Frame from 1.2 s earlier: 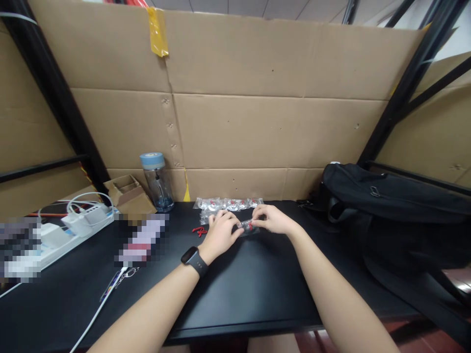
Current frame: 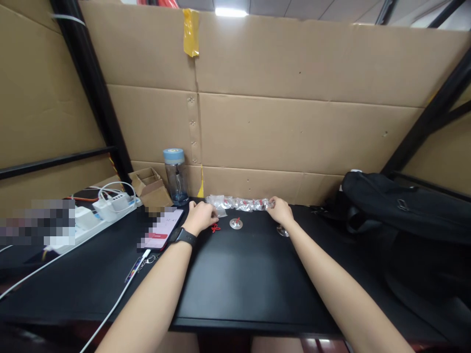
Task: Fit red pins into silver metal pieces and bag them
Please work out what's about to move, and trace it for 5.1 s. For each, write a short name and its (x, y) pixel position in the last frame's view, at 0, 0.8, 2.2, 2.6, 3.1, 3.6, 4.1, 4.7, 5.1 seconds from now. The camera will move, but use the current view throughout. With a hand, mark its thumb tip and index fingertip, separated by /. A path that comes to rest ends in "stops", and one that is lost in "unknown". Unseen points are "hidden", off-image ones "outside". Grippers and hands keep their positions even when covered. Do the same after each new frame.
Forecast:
silver metal disc: (236, 224) (236, 224) (236, 224) (236, 224) (236, 224) (236, 224) (236, 224) (236, 224) (270, 232)
silver metal disc: (283, 231) (278, 227) (255, 217) (249, 220) (249, 215) (249, 214) (249, 214) (251, 225) (247, 226)
small red pin: (215, 228) hidden (240, 219) (247, 220) (249, 216) (249, 216) (251, 214) (256, 227) (252, 224)
left hand: (217, 218)/(216, 217) (236, 219)/(244, 211) (240, 218)/(237, 219) (246, 220)/(247, 215) (247, 216)/(248, 217) (246, 217)/(247, 217) (246, 217)/(247, 216) (254, 234)/(257, 226) (245, 225)/(247, 229)
right hand: (269, 208)/(268, 203) (283, 234)/(276, 224) (255, 226)/(251, 213) (248, 229)/(245, 213) (249, 225)/(248, 208) (249, 225)/(248, 209) (251, 218)/(250, 218) (259, 223)/(258, 225) (270, 227)/(268, 228)

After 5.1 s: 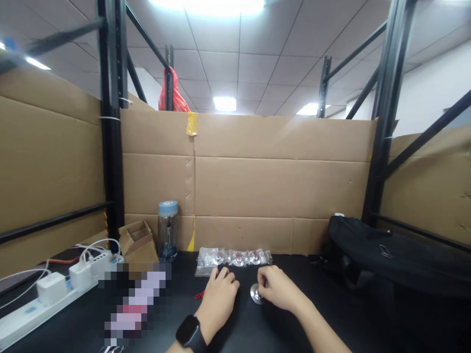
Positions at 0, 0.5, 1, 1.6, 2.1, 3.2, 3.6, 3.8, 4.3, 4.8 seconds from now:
silver metal disc: (257, 293) (256, 296) (255, 292) (243, 274) (242, 275) (265, 265) (265, 290) (263, 291) (260, 292) (254, 295)
silver metal disc: (237, 287) (232, 289) (235, 278) (237, 272) (240, 275) (264, 265) (264, 293) (262, 294) (259, 295) (252, 296)
small red pin: (242, 284) (237, 280) (233, 277) (235, 277) (236, 277) hidden hidden hidden hidden hidden
left hand: (236, 286)/(238, 290) (228, 282)/(230, 289) (231, 273)/(231, 274) (237, 269)/(237, 274) (232, 268)/(234, 269) (248, 306)/(251, 305) (247, 317)/(256, 302) (247, 317)/(254, 299) (242, 321)/(255, 308) (240, 324)/(254, 311)
right hand: (264, 286)/(262, 287) (262, 293)/(253, 296) (259, 287)/(258, 290) (243, 272)/(243, 269) (240, 290)/(240, 268) (260, 278)/(258, 261) (264, 308)/(264, 291) (262, 308)/(262, 289) (257, 309)/(261, 294) (257, 307)/(254, 297)

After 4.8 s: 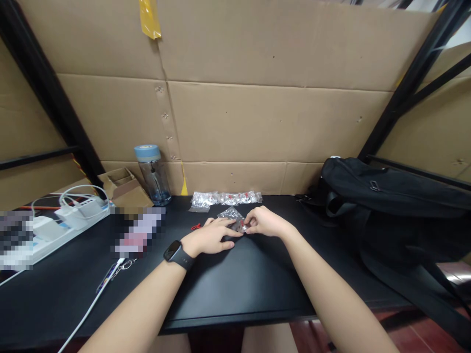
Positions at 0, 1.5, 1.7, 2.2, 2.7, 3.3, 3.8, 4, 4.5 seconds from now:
silver metal disc: (245, 226) (233, 217) (233, 211) (235, 219) (233, 217) (234, 203) hidden hidden hidden
silver metal disc: (244, 227) (233, 217) (233, 211) (235, 219) (233, 217) (234, 203) hidden hidden hidden
small clear plastic bag: (233, 217) (233, 216) (234, 211) (235, 219) (232, 217) (233, 203) (219, 196) (221, 199) (226, 199)
left hand: (233, 245)/(244, 236) (225, 220)/(225, 222) (225, 216)/(225, 218) (227, 219)/(231, 220) (228, 219)/(226, 220) (205, 209)/(205, 206) (198, 213)/(200, 214) (196, 215)/(198, 214) (201, 227)/(203, 226)
right hand: (247, 233)/(245, 227) (240, 219)/(241, 220) (242, 214)/(243, 215) (243, 221)/(235, 216) (237, 214)/(235, 219) (238, 206)/(239, 206) (223, 196)/(226, 191) (231, 197)/(231, 193) (266, 227)/(257, 214)

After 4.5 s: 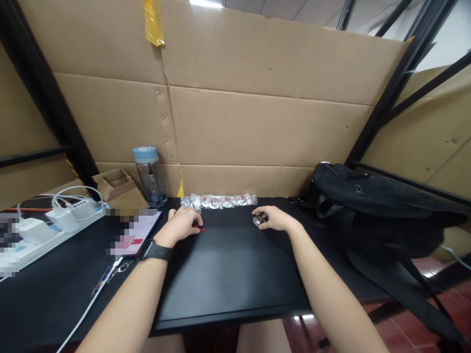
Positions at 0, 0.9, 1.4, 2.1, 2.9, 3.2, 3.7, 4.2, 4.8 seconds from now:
silver metal disc: (258, 220) (255, 219) (235, 214) (229, 215) (234, 225) (236, 225) (234, 229) stops
small red pin: (202, 229) (227, 230) (229, 217) (227, 216) (228, 226) (234, 227) (234, 229) stops
small red pin: (192, 229) (192, 229) (192, 229) (192, 229) (192, 229) (192, 229) (192, 229) (194, 227) (213, 233)
left hand: (198, 230)/(200, 228) (227, 230)/(225, 232) (227, 216)/(227, 219) (226, 216)/(227, 216) (217, 212)/(220, 213) (228, 222)/(229, 216) (232, 232)/(234, 224) (193, 231)/(194, 226) (210, 221)/(215, 222)
right hand: (261, 229)/(253, 216) (258, 228)/(252, 218) (239, 223)/(235, 212) (230, 224)/(232, 212) (236, 223)/(236, 226) (240, 226)/(241, 228) (239, 225)/(239, 227) (258, 229)/(250, 219) (260, 232)/(256, 223)

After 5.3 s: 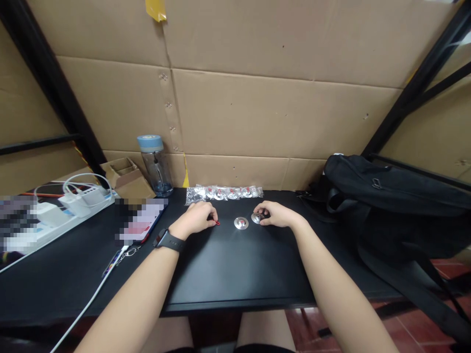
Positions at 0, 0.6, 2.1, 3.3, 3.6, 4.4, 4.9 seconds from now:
silver metal disc: (241, 224) (241, 224) (241, 224) (241, 224) (241, 224) (240, 224) (239, 207)
small red pin: (241, 223) (241, 223) (241, 223) hidden hidden hidden (241, 207)
silver metal disc: (257, 218) (261, 220) (255, 208) (236, 210) (239, 211) (230, 219) (231, 208)
small red pin: (217, 223) (225, 217) (231, 208) (234, 211) (237, 211) (229, 216) (229, 208)
left hand: (214, 222)/(216, 222) (223, 216)/(222, 217) (230, 208)/(230, 211) (232, 210)/(233, 212) (234, 210)/(234, 211) (230, 215)/(230, 218) (229, 208)/(229, 209)
right hand: (262, 224)/(255, 214) (262, 228)/(257, 213) (257, 218)/(251, 205) (236, 215)/(235, 212) (237, 214)/(235, 215) (244, 226)/(240, 224) (242, 207)/(243, 208)

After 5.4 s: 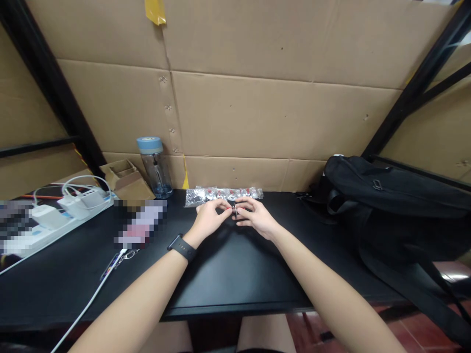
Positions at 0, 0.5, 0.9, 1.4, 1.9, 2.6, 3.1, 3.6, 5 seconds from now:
silver metal disc: (236, 211) (239, 202) (247, 202) (252, 220) (247, 223) (240, 214) (238, 208) (236, 210) (235, 212)
small red pin: (237, 208) (233, 206) (240, 205) (254, 218) hidden hidden hidden hidden hidden
silver metal disc: (233, 211) (238, 202) (246, 201) (251, 221) (246, 223) (240, 214) (238, 208) (236, 210) (235, 212)
small clear plastic bag: (194, 198) (194, 196) (209, 207) (236, 213) (235, 213) (235, 214) (239, 214) (239, 214) (235, 212)
left hand: (231, 210)/(231, 210) (211, 197)/(214, 198) (206, 216)/(214, 218) (236, 235)/(247, 230) (236, 239)/(250, 232) (232, 239)/(247, 232) (229, 231)/(242, 216) (231, 218)/(231, 218) (231, 220)/(233, 212)
right hand: (237, 209)/(236, 203) (240, 207)/(237, 197) (245, 206)/(243, 195) (254, 229)/(254, 220) (252, 230)/(251, 221) (240, 218)/(243, 210) (241, 212)/(242, 210) (245, 217)/(246, 216) (242, 214)/(237, 212)

